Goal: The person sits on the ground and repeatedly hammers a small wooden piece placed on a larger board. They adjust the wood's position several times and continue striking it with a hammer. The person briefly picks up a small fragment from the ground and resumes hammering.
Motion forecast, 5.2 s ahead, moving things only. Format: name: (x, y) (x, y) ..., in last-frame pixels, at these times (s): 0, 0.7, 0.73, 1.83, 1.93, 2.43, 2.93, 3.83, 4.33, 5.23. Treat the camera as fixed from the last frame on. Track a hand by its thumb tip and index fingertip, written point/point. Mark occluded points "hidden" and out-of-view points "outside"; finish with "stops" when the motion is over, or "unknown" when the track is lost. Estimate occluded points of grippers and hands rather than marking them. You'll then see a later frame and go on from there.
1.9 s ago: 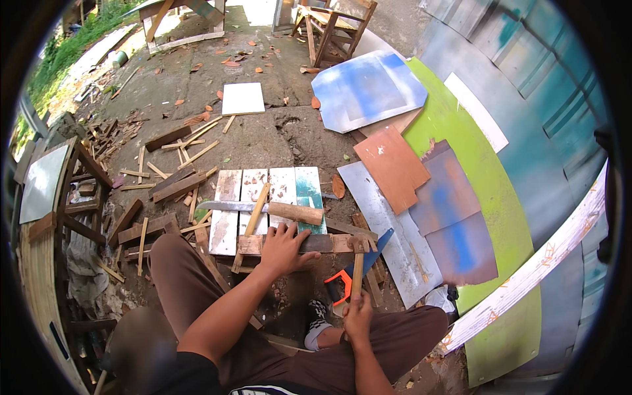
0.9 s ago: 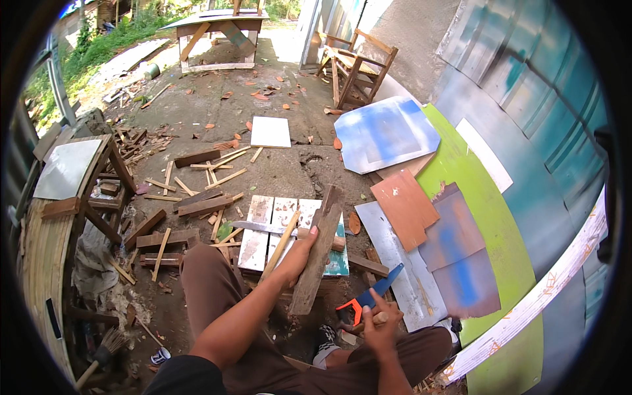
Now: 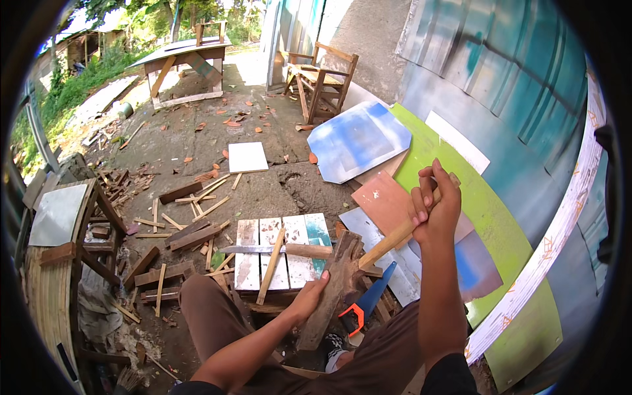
claw hammer with wooden handle: (389, 242) (381, 234) (380, 235) (357, 306) (360, 308) (361, 309) (357, 317) (351, 318) (354, 308) (408, 321)
short weathered wooden plank: (329, 291) (324, 299) (325, 299) (317, 338) (320, 337) (317, 333) (274, 301) (273, 291) (292, 293) (350, 311)
left hand: (324, 272)/(336, 289) (318, 286)/(332, 305) (317, 288)/(331, 308) (316, 340)/(327, 364) (317, 339)/(327, 364) (312, 339)/(330, 359) (304, 321)/(303, 319) (291, 322)/(281, 319) (292, 324)/(273, 321) (333, 348)/(321, 329)
right hand: (439, 159)/(422, 173) (430, 159)/(417, 177) (428, 162)/(416, 178) (399, 280)/(387, 293) (403, 287)/(390, 298) (419, 306)/(398, 315) (424, 291)/(405, 307) (373, 302)/(366, 313) (384, 283)/(375, 298) (439, 306)/(428, 316)

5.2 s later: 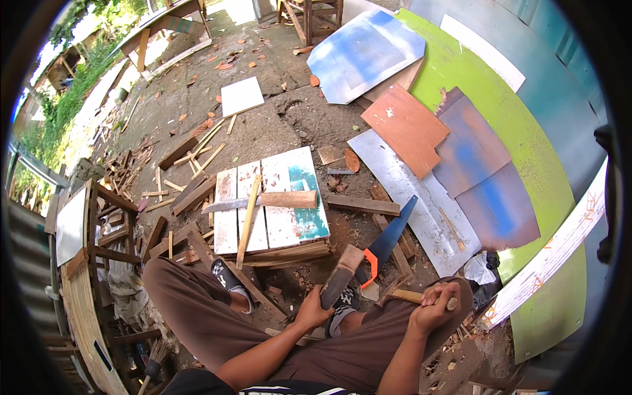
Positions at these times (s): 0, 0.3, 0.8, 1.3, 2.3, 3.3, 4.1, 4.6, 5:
claw hammer with wooden handle: (413, 297) (412, 299) (392, 294) (305, 285) hidden hidden hidden hidden hidden
short weathered wooden plank: (341, 277) (360, 248) (353, 236) stops
thick dark wooden beam with pale notched end: (173, 240) (173, 240) (173, 240) (173, 240) (173, 240) (175, 244) (178, 218) (156, 226) (161, 240)
left hand: (335, 309)/(323, 286) (358, 275)/(345, 254) (342, 287)/(340, 273) (279, 301)/(271, 287) (215, 316)/(213, 300) (155, 275)/(156, 267) (161, 269)/(159, 262) (149, 231)/(148, 238) (148, 225)/(140, 231)
right hand: (455, 283)/(439, 294) (456, 282)/(441, 291) (421, 272)/(411, 285) (286, 278)/(301, 286) (258, 289)/(264, 283) (200, 239)/(192, 222) (188, 207)/(197, 193) (188, 215)/(193, 217) (189, 239)/(196, 239)

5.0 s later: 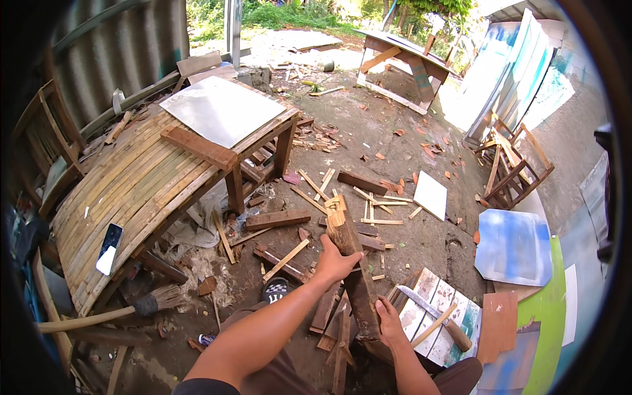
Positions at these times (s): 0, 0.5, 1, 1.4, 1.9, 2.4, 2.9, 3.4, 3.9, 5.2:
thick dark wooden beam with pale notched end: (355, 275) (333, 264) (326, 274) (354, 276) (418, 329) (428, 356) (444, 360) (435, 352) (440, 349) (442, 350)
left hand: (362, 252)/(327, 232) (339, 283)/(359, 250) (330, 292)/(353, 260) (355, 298)/(374, 266) (403, 341)/(433, 324) (413, 368)/(444, 347) (432, 372)/(460, 356) (430, 367)/(447, 346) (441, 365)/(451, 342) (445, 366)/(454, 345)
right hand: (378, 299)/(370, 296) (356, 357)/(338, 367) (344, 358)/(339, 357) (355, 375)/(354, 379) outside outside/(508, 388) outside/(505, 389) outside outside outside/(480, 394)

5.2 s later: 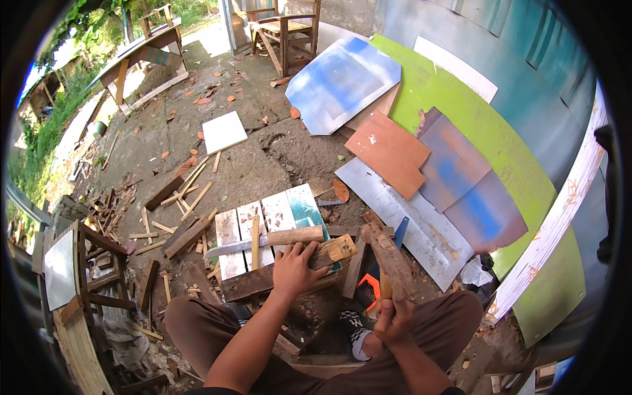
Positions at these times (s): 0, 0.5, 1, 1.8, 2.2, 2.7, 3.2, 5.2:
claw hammer with wooden handle: (386, 281) (395, 280) (389, 285) (379, 285) (402, 247) (384, 252) (386, 247) (389, 247)
right hand: (384, 300)/(389, 275) (388, 300)/(396, 274) (382, 300)/(391, 276) (378, 284)/(386, 264) (402, 263)/(404, 232) (394, 261)/(382, 240) (392, 257)/(380, 236) (392, 259)/(385, 236)

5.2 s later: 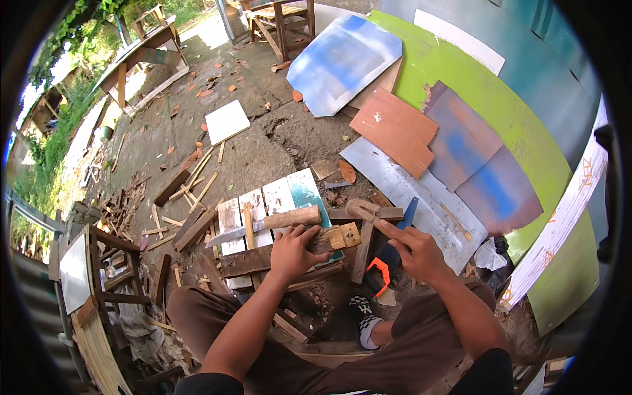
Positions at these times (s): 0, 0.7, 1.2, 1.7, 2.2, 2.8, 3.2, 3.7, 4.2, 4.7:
claw hammer with wooden handle: (390, 232) (389, 234) (388, 239) (397, 249) (396, 241) (390, 243) (390, 247) (374, 260) (380, 263) (398, 254)
left hand: (328, 256)/(316, 227) (329, 257)/(316, 228) (330, 255)/(317, 227) (335, 252)/(322, 225) (337, 252)/(324, 225) stops
right hand: (394, 244)/(384, 220) (395, 246)/(385, 223) (395, 247)/(386, 225) (404, 261)/(398, 236) (402, 253)/(400, 228) (393, 259)/(393, 235) (393, 256)/(394, 234) (380, 272)/(382, 249) (389, 272)/(397, 248) (391, 269)/(401, 244)

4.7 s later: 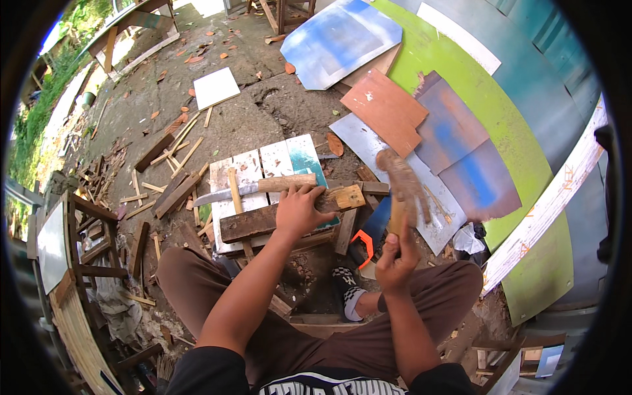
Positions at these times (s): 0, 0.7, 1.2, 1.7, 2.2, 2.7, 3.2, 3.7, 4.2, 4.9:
claw hammer with wooden handle: (397, 217) (387, 221) (414, 202) (386, 219) (379, 226) (425, 241) (385, 285) (372, 235) (372, 217) (343, 226)
thick dark wooden beam with pale notched end: (291, 213) (293, 211) (292, 209) (285, 199) (296, 254) (317, 288) (327, 294) (332, 291) stops
left hand: (332, 216)/(321, 188) (333, 218)/(322, 189) (332, 214)/(321, 185) (276, 160)/(284, 170) (264, 215)/(298, 216) (282, 257)/(313, 256) (296, 258)/(328, 259) (307, 257)/(336, 262) (317, 252)/(344, 260) (332, 252)/(346, 263)
right hand: (390, 232)/(401, 208) (388, 225)/(391, 200) (410, 204)/(427, 175) (380, 205)/(378, 189) (364, 227)/(370, 189) (481, 202)/(462, 229) (489, 170)/(457, 241) (431, 117)/(386, 133) (432, 114)/(391, 127) (357, 149)/(331, 159)

